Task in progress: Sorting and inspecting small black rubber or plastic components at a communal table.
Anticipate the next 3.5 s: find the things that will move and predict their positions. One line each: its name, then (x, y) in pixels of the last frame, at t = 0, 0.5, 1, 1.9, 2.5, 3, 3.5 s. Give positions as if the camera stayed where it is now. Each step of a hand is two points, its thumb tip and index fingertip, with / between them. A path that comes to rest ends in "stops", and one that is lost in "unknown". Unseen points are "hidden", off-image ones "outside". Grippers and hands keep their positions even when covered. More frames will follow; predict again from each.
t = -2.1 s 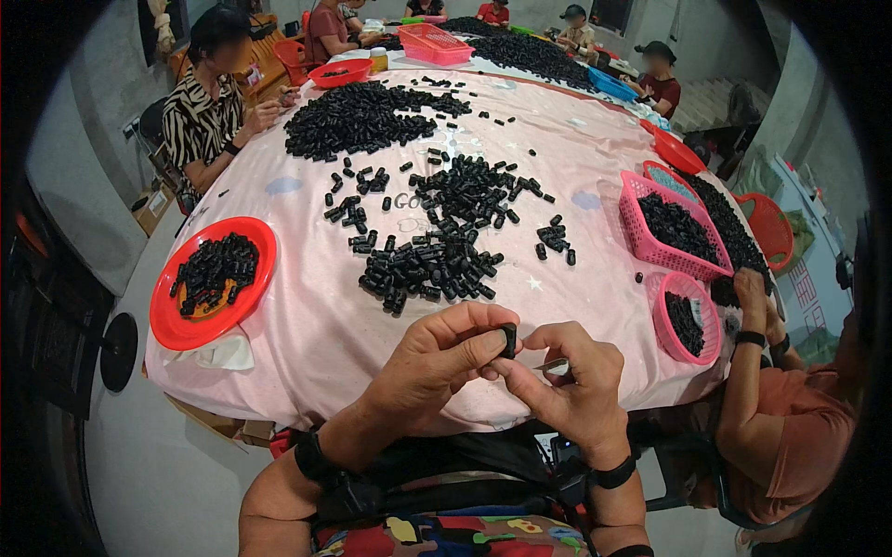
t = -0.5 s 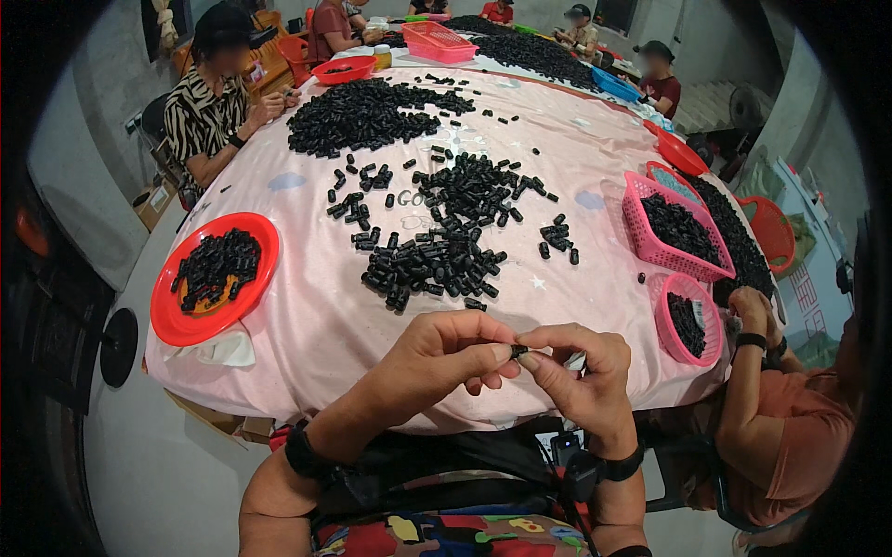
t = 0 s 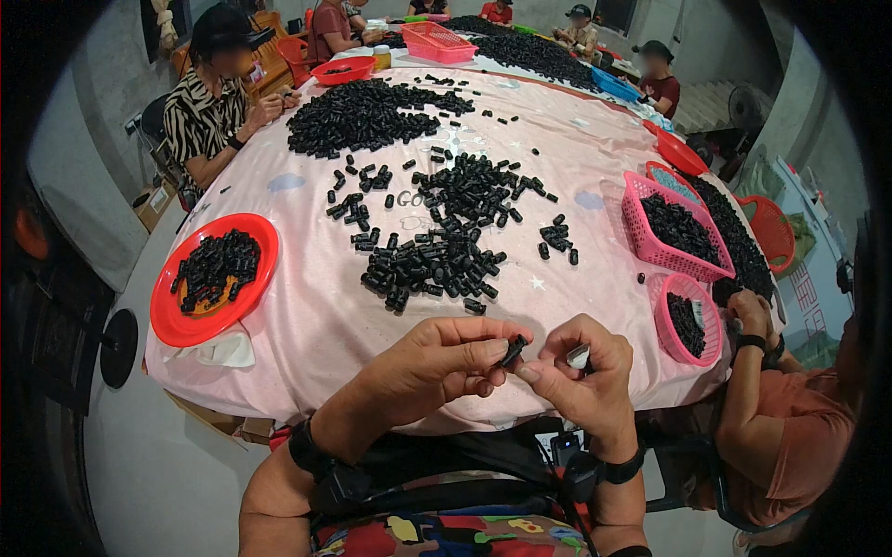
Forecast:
small blade tool with white handle: (577, 358) (545, 358) (543, 357) (542, 357) (542, 357) (559, 361) (571, 355)
right hand: (524, 371)/(546, 354) (493, 386)/(533, 366) (493, 384)/(537, 362) (492, 384)/(535, 364) (491, 385)/(536, 364) (502, 379)/(528, 350) (513, 360)/(521, 334)

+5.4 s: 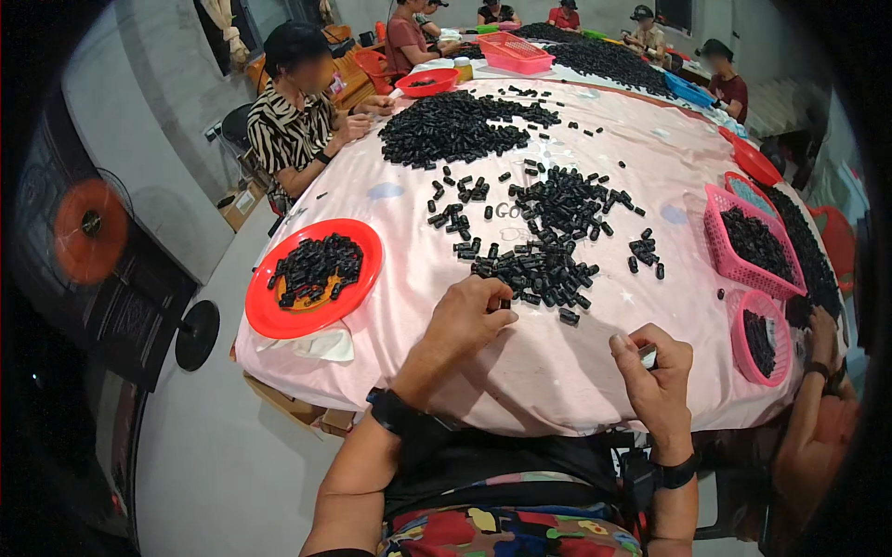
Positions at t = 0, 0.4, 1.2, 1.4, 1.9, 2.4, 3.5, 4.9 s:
small blade tool with white handle: (648, 356) (643, 356) (643, 378) (645, 378) (658, 380) (662, 363) (641, 388) (631, 363)
small black plastic component: (505, 302) (536, 295) (595, 342) (596, 346) (608, 350) (609, 344) (603, 343) (607, 358)
left hand: (512, 313)/(507, 298) (532, 305)/(533, 291) (599, 356)/(607, 335) (594, 355)/(604, 339) (596, 354)/(614, 336) (600, 361)/(616, 324) (593, 337)/(610, 326) (602, 356)/(624, 341)
right hand: (616, 342)/(626, 354) (608, 347)/(615, 347) (609, 361)/(619, 345) (608, 362)/(619, 347) (618, 363)/(627, 349) (620, 357)/(625, 347) (602, 370)/(616, 336) (582, 385)/(617, 358)

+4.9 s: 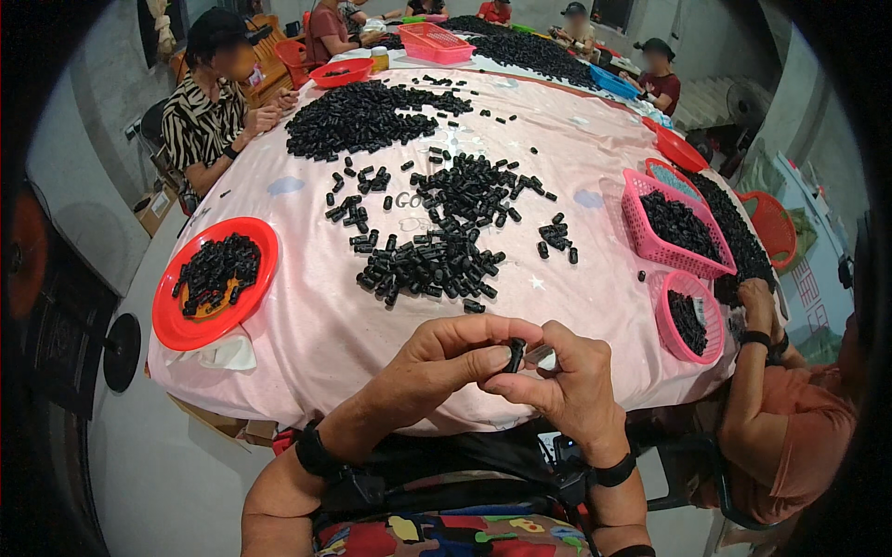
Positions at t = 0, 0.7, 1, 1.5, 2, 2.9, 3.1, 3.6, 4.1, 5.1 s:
small blade tool with white handle: (542, 358) (540, 362) (539, 362) (540, 363) (537, 367) (561, 373) (562, 369) (574, 364) (570, 366) (539, 357)
left hand: (506, 354)/(531, 335) (508, 359)/(536, 339) (513, 354)/(536, 336) (509, 358)/(534, 338) (505, 351)/(527, 331) (503, 348)/(515, 333) (502, 352)/(512, 342) (495, 338)/(511, 343) (500, 349)/(521, 348) (500, 352)/(519, 347)
right hand: (489, 385)/(527, 353) (488, 391)/(528, 357) (487, 388)/(524, 351) (487, 389)/(520, 351) (489, 385)/(527, 357) (518, 362)/(527, 343) (520, 363)/(524, 337) (529, 361)/(524, 337) (525, 363)/(518, 334) (490, 388)/(532, 359)

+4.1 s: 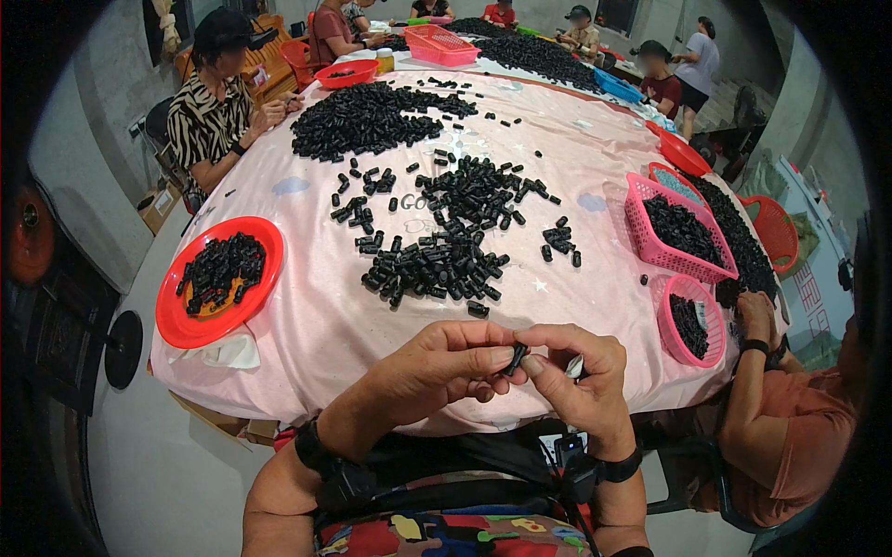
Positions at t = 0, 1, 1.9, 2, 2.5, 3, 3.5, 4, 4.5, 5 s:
small blade tool with white handle: (574, 368) (543, 359) (540, 359) (541, 359) (542, 359) (563, 362) (580, 351) (595, 360) (614, 467) (593, 476)
small black plastic component: (514, 359) (517, 357) (517, 356) (518, 356) (517, 358) (511, 349) (490, 311) hidden hidden hidden
left hand: (506, 350)/(525, 350) (505, 354)/(524, 349) (505, 354)/(521, 348) (503, 353)/(520, 347) (504, 352)/(522, 347) (500, 338)/(519, 339) (479, 305)/(497, 308) (207, 254)/(216, 255) (240, 347)/(252, 367) (258, 434)/(261, 451)
right hand: (530, 364)/(523, 336) (495, 389)/(537, 361) (493, 388)/(540, 363) (493, 388)/(539, 364) (493, 389)/(539, 362) (507, 371)/(534, 346) (538, 332)/(535, 329) (571, 355)/(575, 348) (596, 468)/(604, 474) (577, 469)/(568, 476)

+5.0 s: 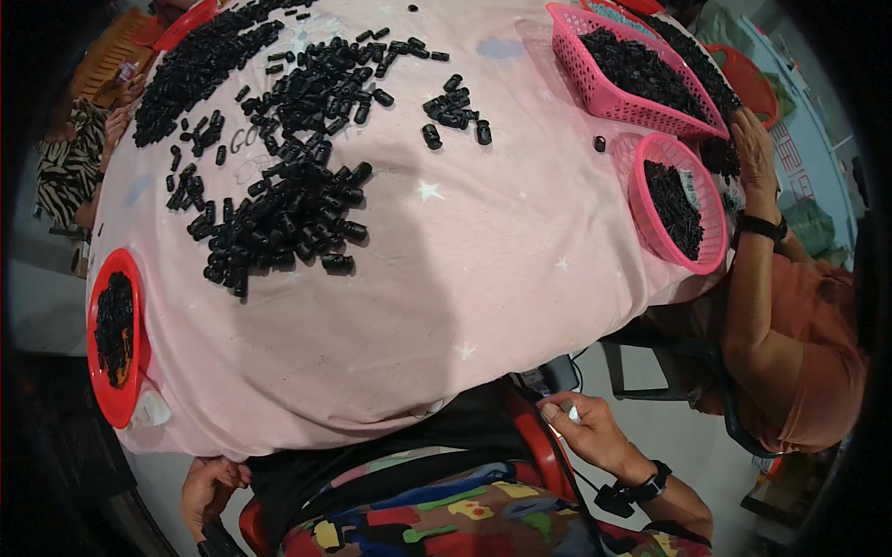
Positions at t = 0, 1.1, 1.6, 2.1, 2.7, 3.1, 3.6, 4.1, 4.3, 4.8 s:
small blade tool with white handle: (571, 412) hidden hidden hidden (435, 256) (375, 222) (293, 386) (383, 398) (378, 405) (355, 389)
small black plastic component: (337, 263) (337, 263) (337, 263) (337, 263) (337, 263) (337, 263) (281, 305) (313, 291) (326, 322) (343, 331)
red plastic armchair: (404, 482) hidden hidden (395, 471) (363, 502) (363, 502) hidden hidden hidden hidden
left hand: (219, 462)/(231, 473) (271, 419)/(284, 416) (269, 386)/(279, 383) (258, 466)/(268, 462) (227, 452)/(227, 440) (216, 443)/(230, 440) (203, 365)/(228, 332) (200, 325)/(243, 319) (239, 359)/(290, 348) (255, 371)/(320, 351)
right hand: (549, 410)/(543, 411) (550, 418)/(546, 414) (543, 405)/(537, 398) (534, 399)/(532, 391) (425, 277)/(436, 244) (373, 242)/(384, 217) (245, 378)/(230, 331) (324, 410)/(309, 337) (302, 415)/(337, 368) (292, 437)/(348, 375)

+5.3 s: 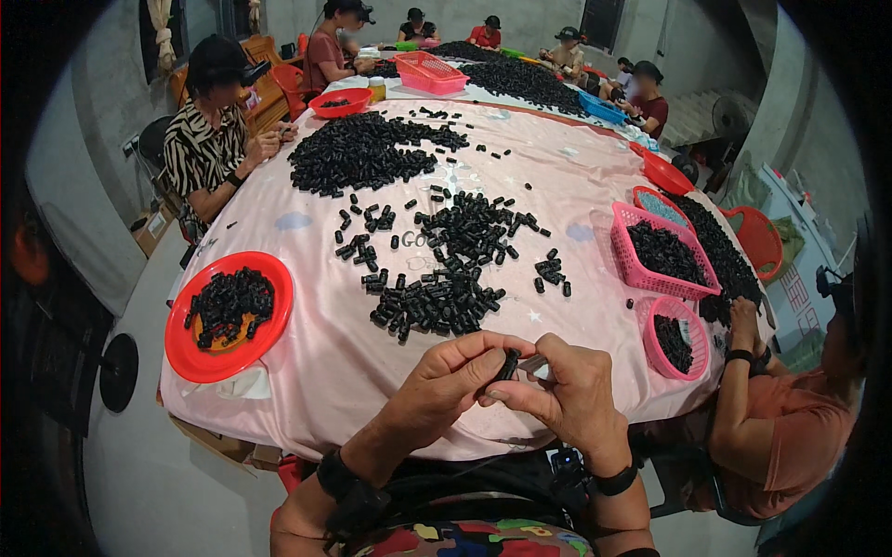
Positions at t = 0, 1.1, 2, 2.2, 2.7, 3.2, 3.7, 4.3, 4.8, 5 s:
small blade tool with white handle: (537, 368) (533, 369) (561, 375) (561, 373) (556, 396) (554, 375) (538, 366) (535, 369) (534, 370) (527, 378)
right hand: (492, 396)/(529, 363) (494, 392)/(530, 365) (527, 378)/(527, 354) (519, 370)/(531, 351) (511, 384)/(517, 353) (501, 388)/(533, 364) (493, 395)/(527, 362) stops

